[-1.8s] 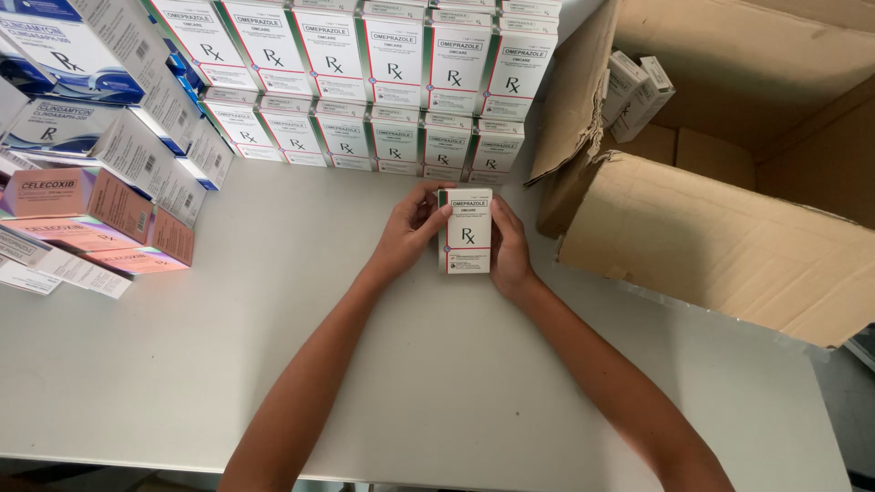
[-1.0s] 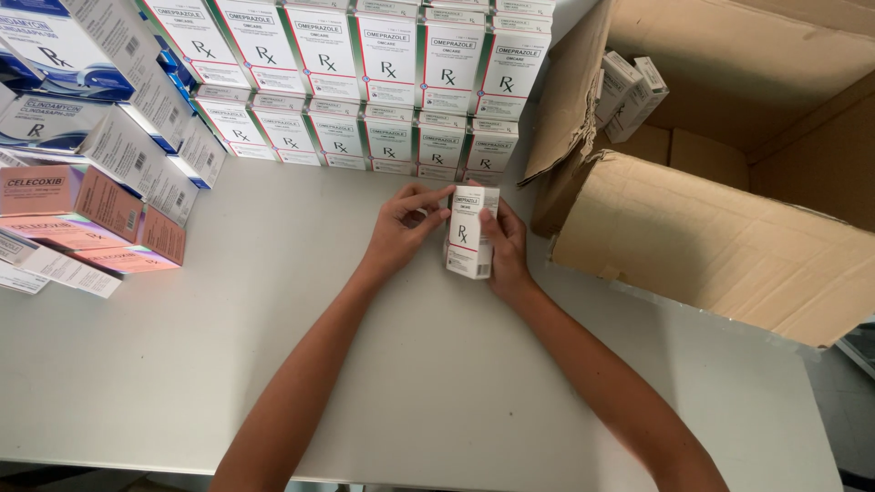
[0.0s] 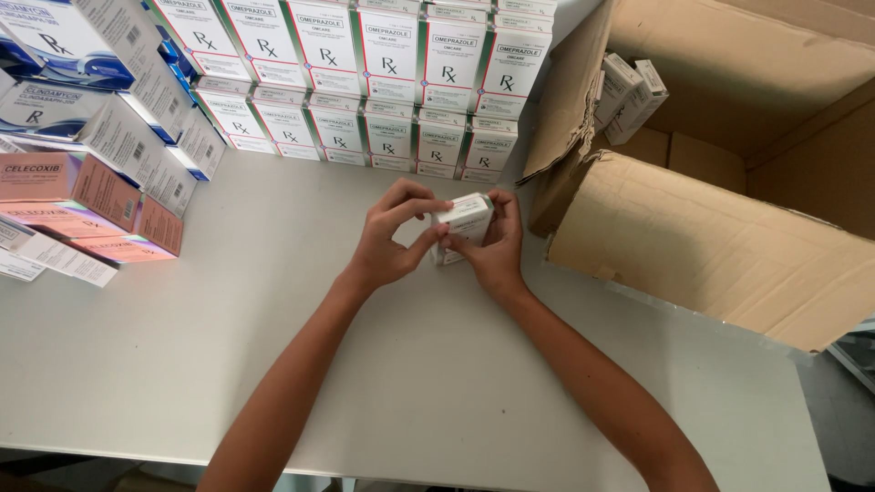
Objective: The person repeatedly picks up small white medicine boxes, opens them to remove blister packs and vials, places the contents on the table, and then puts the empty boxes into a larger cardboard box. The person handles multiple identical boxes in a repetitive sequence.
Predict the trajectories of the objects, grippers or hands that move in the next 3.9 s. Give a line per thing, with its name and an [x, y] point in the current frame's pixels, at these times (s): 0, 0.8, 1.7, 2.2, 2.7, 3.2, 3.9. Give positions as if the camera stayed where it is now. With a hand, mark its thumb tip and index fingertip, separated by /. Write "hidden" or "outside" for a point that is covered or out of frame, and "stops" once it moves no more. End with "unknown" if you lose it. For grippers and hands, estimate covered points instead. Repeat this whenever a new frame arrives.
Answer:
white omeprazole box: [462, 227] [442, 231] [453, 230] [453, 232] [446, 237] [455, 227] [449, 226]
left hand: [446, 228]/[449, 206] [424, 219]/[446, 201] [426, 241]/[434, 187] [421, 247]/[430, 192] [403, 238]/[419, 200] [398, 223]/[427, 216] [420, 232]/[421, 224]
right hand: [444, 237]/[482, 197] [415, 272]/[448, 197] [430, 252]/[439, 205] [433, 249]/[434, 213] [432, 259]/[429, 217] [431, 246]/[458, 195] [427, 248]/[447, 200]

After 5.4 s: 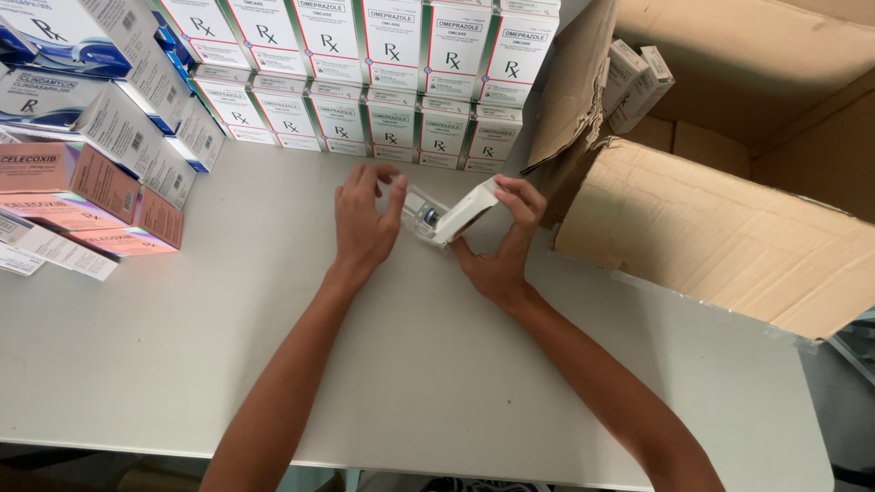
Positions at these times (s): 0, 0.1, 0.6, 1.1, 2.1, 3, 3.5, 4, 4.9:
white omeprazole box: [468, 212] [458, 210] [454, 194] [476, 200] [479, 195] [464, 197] [460, 192] [455, 196] [458, 203]
clear blister tray with blue-capped vial: [418, 213] [434, 235] stops
folded paper leaflet: hidden hidden hidden hidden hidden hidden [389, 197] [381, 209] [359, 192]
left hand: [403, 181]/[395, 175] [410, 184]/[400, 162] [385, 172]/[403, 179] [440, 245]/[449, 230] [430, 231]/[434, 210] [418, 215]/[407, 190] [412, 212]/[385, 208] [419, 214]/[401, 198] [374, 191]/[371, 178]
right hand: [449, 228]/[497, 193] [441, 231]/[482, 190] [437, 231]/[487, 171] [472, 208]/[503, 156] [476, 209]/[508, 158] [469, 214]/[490, 180] [467, 213]/[489, 175] [472, 211]/[485, 179] [460, 221]/[493, 201]

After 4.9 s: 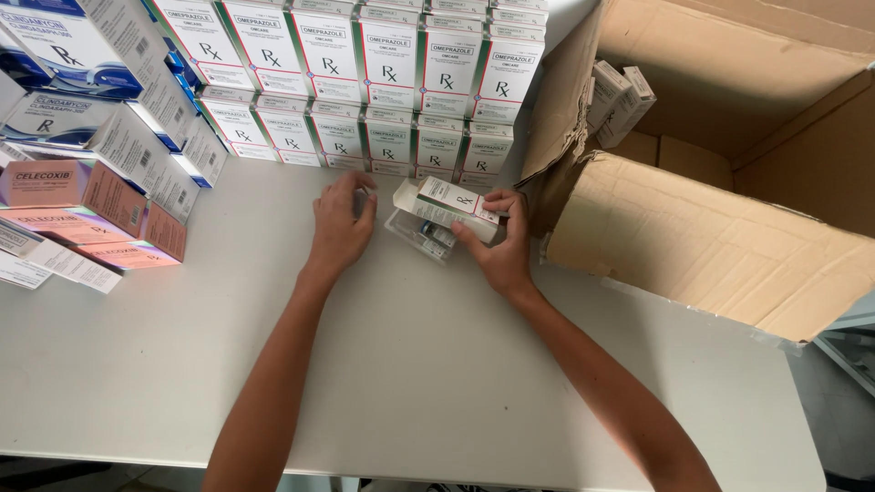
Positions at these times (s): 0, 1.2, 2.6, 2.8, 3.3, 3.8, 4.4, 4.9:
clear blister tray with blue-capped vial: [420, 234] [445, 216] [451, 193] [462, 192] [467, 204] [483, 204] stops
folded paper leaflet: [360, 201] [331, 228] [331, 228] [345, 216] [341, 225] [422, 214] [452, 212] [451, 207]
left hand: [374, 199]/[371, 187] [413, 194]/[412, 186] [419, 208]/[416, 198] [360, 198]/[353, 197] [353, 228]/[342, 207] [432, 222]/[417, 204] [437, 220]/[418, 199] [439, 220]/[436, 193]
right hand: [457, 227]/[488, 207] [455, 225]/[455, 209] [458, 224]/[460, 202] [461, 222]/[464, 201] [464, 224]/[469, 189] [463, 223]/[486, 203] [466, 222]/[480, 195] [455, 234]/[474, 197]

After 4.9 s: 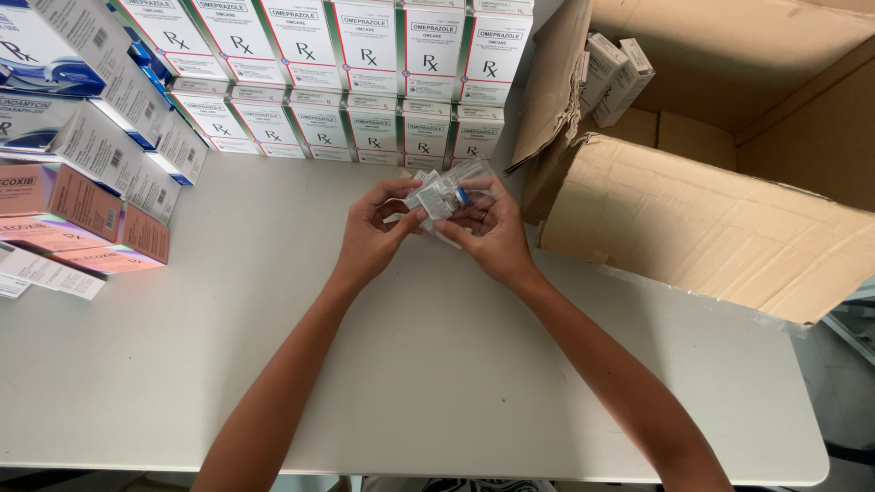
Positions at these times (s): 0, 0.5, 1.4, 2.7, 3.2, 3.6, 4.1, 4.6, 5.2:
clear blister tray with blue-capped vial: [455, 193] [441, 191] [357, 163] [395, 186] hidden hidden hidden hidden hidden
folded paper leaflet: [435, 200] [430, 209] [380, 172] [409, 195] hidden hidden hidden hidden hidden
left hand: [423, 213]/[420, 185] [432, 214]/[429, 188] [369, 173]/[356, 151] [416, 203]/[388, 174] [408, 218]/[422, 197] [446, 243]/[443, 196] [436, 231]/[446, 202] [433, 242]/[447, 215] [443, 236]/[453, 202]
right hand: [441, 227]/[460, 188] [455, 203]/[450, 188] [450, 244]/[430, 191] [443, 249]/[439, 172] [433, 249]/[452, 177] [432, 241]/[461, 189] [426, 244]/[479, 197] [432, 246]/[474, 197] [426, 242]/[468, 183]

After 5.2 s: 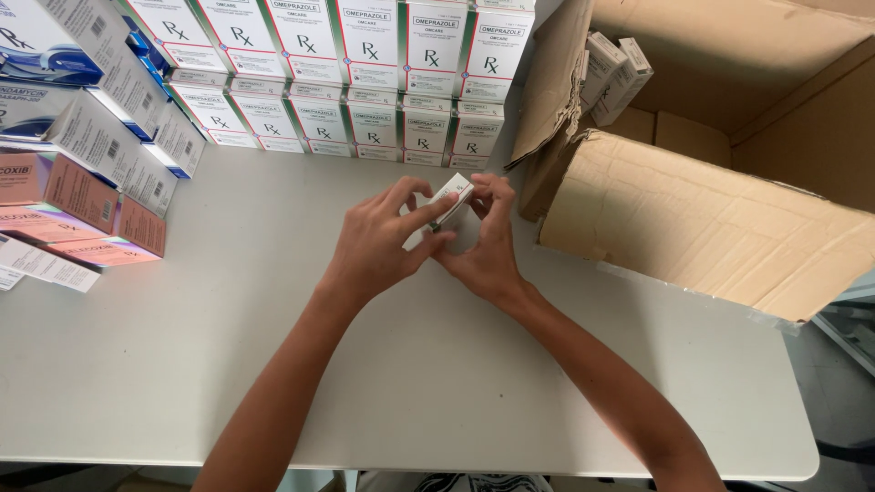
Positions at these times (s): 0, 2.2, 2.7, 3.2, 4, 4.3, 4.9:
white omeprazole box: [450, 204] hidden hidden outside hidden hidden hidden
white omeprazole box: [623, 83] [623, 83] [623, 83] [654, 60] outside [538, 57] [417, 184]

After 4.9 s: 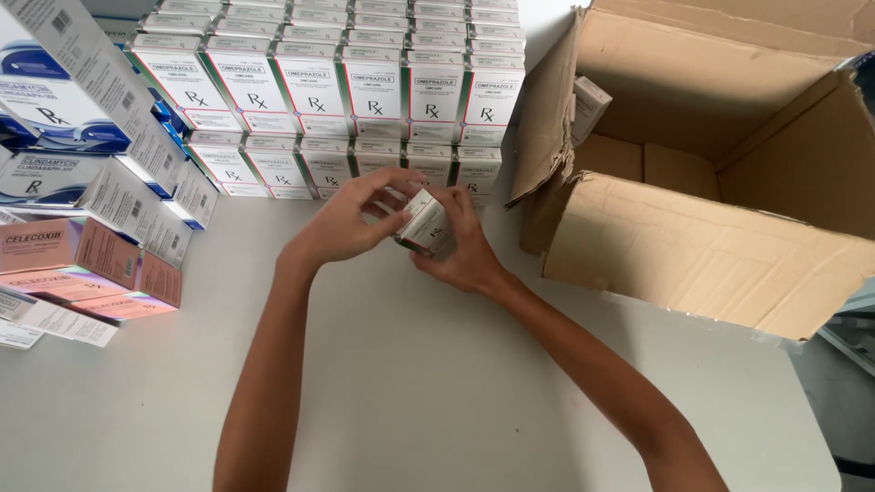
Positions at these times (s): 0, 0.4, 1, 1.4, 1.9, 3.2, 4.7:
white omeprazole box: [428, 224] [434, 219] [434, 215] [434, 213] [433, 216] [437, 209] [454, 210]
left hand: [409, 215]/[423, 178] [411, 222]/[426, 184] [405, 234]/[424, 210] [412, 213]/[417, 201] [409, 224]/[412, 202] [418, 218]/[412, 217] [430, 245]/[446, 215]
right hand: [414, 258]/[424, 191] [417, 244]/[436, 184] [438, 231]/[460, 202] [426, 238]/[445, 187] [430, 238]/[438, 193] [427, 236]/[446, 188] [443, 233]/[470, 187]

